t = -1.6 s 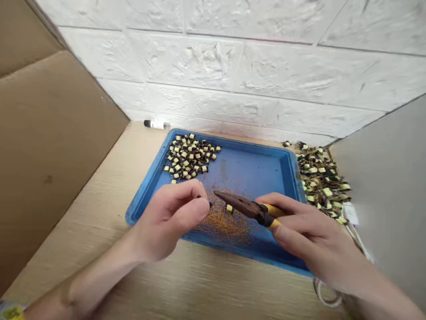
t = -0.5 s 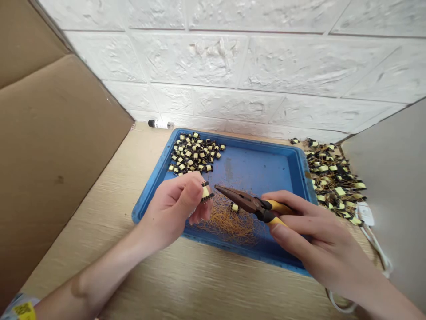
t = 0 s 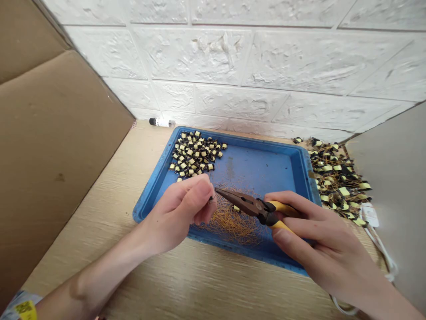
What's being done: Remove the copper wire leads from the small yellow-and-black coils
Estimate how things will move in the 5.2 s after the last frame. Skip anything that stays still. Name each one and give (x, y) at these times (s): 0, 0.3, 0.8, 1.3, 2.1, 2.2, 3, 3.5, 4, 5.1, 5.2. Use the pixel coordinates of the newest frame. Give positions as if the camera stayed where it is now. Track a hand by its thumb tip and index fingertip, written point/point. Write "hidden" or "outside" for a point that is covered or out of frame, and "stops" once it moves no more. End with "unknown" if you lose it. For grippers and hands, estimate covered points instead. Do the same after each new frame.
yellow-handled needle-nose pliers: (264, 210) (264, 208) (260, 208) (283, 189) (266, 211) (266, 212) (263, 213) (263, 208) (319, 186) (276, 208) (274, 210)
small yellow-and-black coil: (211, 196) (212, 197) (215, 201) (217, 204) (206, 192) (206, 192) (203, 190) hidden hidden (204, 196) (204, 196)
left hand: (213, 180)/(205, 217) (216, 182)/(193, 232) (216, 192)/(192, 230) (218, 189)/(199, 235) (200, 173)/(191, 220) (199, 173)/(192, 220) (197, 175)/(195, 221) (214, 181)/(188, 231) (218, 196)/(193, 248) (198, 180)/(191, 232) (198, 182)/(191, 233)
right hand: (268, 220)/(289, 253) (268, 220)/(285, 249) (266, 218)/(281, 242) (284, 203)/(295, 235) (270, 220)/(292, 254) (269, 220)/(293, 255) (268, 216)/(292, 255) (271, 218)/(286, 246) (314, 197)/(313, 224) (284, 217)/(288, 239) (285, 220)/(290, 240)

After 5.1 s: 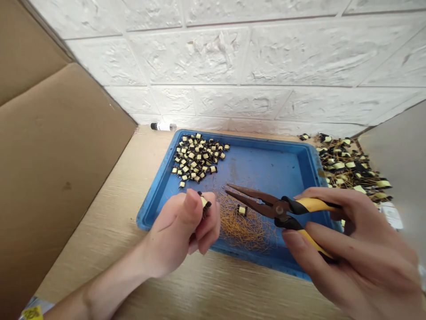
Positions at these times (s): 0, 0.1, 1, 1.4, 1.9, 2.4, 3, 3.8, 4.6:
yellow-handled needle-nose pliers: (284, 212) (282, 214) (276, 213) (280, 221) (272, 224) (273, 223) (269, 224) (282, 208) (276, 209)
small yellow-and-black coil: (204, 203) (204, 203) (210, 212) (216, 216) (212, 211) (208, 211) (206, 209) (215, 191) (210, 194)
left hand: (196, 188)/(193, 240) (196, 189)/(193, 241) (209, 198)/(195, 252) (219, 208)/(197, 255) (210, 202)/(203, 252) (217, 209)/(200, 248) (226, 216)/(212, 238) (229, 195)/(216, 199) (213, 178)/(215, 208)
right hand: (293, 222)/(299, 246) (294, 225)/(301, 247) (282, 223)/(293, 244) (287, 228)/(300, 255) (283, 231)/(293, 255) (281, 229)/(294, 257) (279, 234)/(305, 269) (287, 214)/(308, 258) (283, 219)/(305, 262)

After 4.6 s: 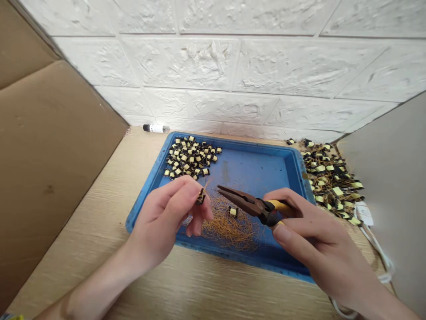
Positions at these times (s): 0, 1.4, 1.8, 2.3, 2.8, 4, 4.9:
yellow-handled needle-nose pliers: (264, 210) (266, 212) (269, 210) (267, 213) (270, 215) (266, 217) (272, 220)
small yellow-and-black coil: (201, 196) (205, 203) (213, 194) (206, 204) (200, 201) stops
left hand: (204, 181)/(206, 210) (216, 183)/(226, 218) (223, 205)/(225, 177) (223, 212)/(223, 202) (214, 204)/(219, 205) (207, 190)/(209, 210) (209, 202)/(219, 197)
right hand: (270, 218)/(289, 259) (266, 217)/(291, 265) (267, 215)/(290, 259) (268, 216)/(293, 265) (267, 216)/(296, 267) (265, 220)/(285, 267) (272, 223)/(284, 265)

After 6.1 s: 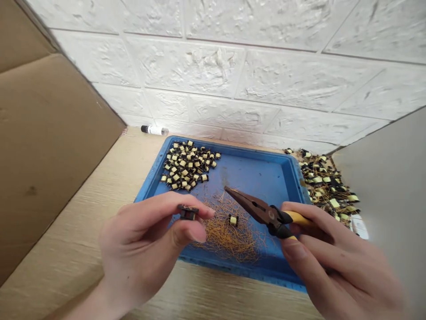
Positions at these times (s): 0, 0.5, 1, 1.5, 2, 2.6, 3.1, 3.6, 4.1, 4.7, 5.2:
yellow-handled needle-nose pliers: (275, 219) (268, 218) (272, 233) (272, 234) (278, 239) (276, 233) (269, 230) (273, 225) stops
small yellow-and-black coil: (188, 213) (194, 218) (201, 223) (204, 226) (204, 221) (207, 231) (205, 213) (210, 213) (214, 214) (210, 213) (210, 210)
left hand: (210, 219)/(211, 217) (240, 244)/(215, 230) (255, 253)/(218, 233) (256, 251)/(221, 235) (244, 234)/(220, 232) (222, 223)/(223, 239) (216, 211)/(222, 219) (220, 215)/(232, 206) (219, 209)/(233, 207) (216, 210)/(229, 210) (218, 209)/(227, 206)
right hand: (284, 233)/(297, 269) (272, 233)/(288, 261) (275, 239)/(288, 286) (276, 238)/(299, 293) (275, 244)/(297, 292) (278, 239)/(301, 286) (275, 237)/(293, 276) (278, 229)/(301, 264) (277, 228)/(297, 262) (277, 231)/(303, 265) (278, 233)/(304, 266)

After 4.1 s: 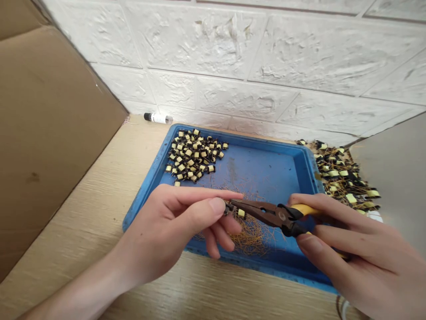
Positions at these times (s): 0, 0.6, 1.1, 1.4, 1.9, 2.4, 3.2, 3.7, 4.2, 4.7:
yellow-handled needle-nose pliers: (286, 218) (286, 219) (286, 219) (285, 218) (284, 216) (282, 216) (278, 220) (277, 219) (284, 225) (297, 201)
small yellow-and-black coil: (226, 206) (222, 205) (222, 201) (221, 200) (222, 196) (221, 195) (217, 196) (216, 198) (217, 211) (207, 202)
left hand: (233, 201)/(248, 200) (228, 202)/(243, 202) (230, 201)/(242, 198) (228, 198)/(232, 199) (227, 195)/(226, 193) (228, 196)/(231, 190) (220, 203)/(237, 191) (230, 202)/(237, 195) (229, 213)/(235, 202) (223, 207)/(229, 192)
right hand: (294, 223)/(313, 259) (292, 226)/(318, 262) (293, 229)/(319, 263) (290, 226)/(310, 256) (298, 227)/(307, 254) (298, 228)/(310, 255) (295, 230)/(305, 256) (291, 231)/(304, 256) (290, 241)/(306, 264) (313, 220)/(324, 252)

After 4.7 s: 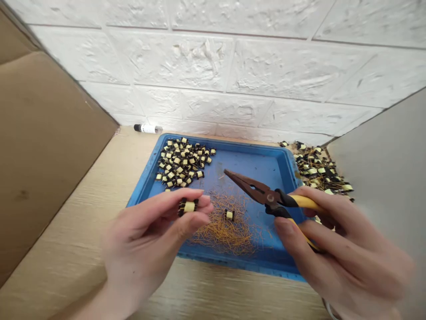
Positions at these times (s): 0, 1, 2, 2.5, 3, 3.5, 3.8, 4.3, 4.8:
yellow-handled needle-nose pliers: (274, 200) (269, 214) (253, 224) (248, 224) (241, 226) (243, 225) (241, 224) (238, 223) (296, 186)
small yellow-and-black coil: (188, 207) (193, 214) (226, 266) (229, 265) (231, 267) (229, 268) (227, 268) (229, 267) (204, 208)
left hand: (205, 210)/(205, 196) (221, 210)/(206, 209) (252, 303)/(223, 274) (255, 290)/(227, 275) (247, 278)/(234, 275) (244, 274)/(233, 275) (240, 279)/(231, 277) (250, 287)/(230, 271) (209, 206)/(209, 215)
right hand: (288, 217)/(297, 245) (273, 223)/(286, 248) (238, 256)/(241, 273) (242, 257)/(249, 275) (236, 267)/(247, 276) (239, 262)/(246, 277) (237, 266)/(248, 280) (231, 270)/(248, 275) (269, 213)/(265, 222)

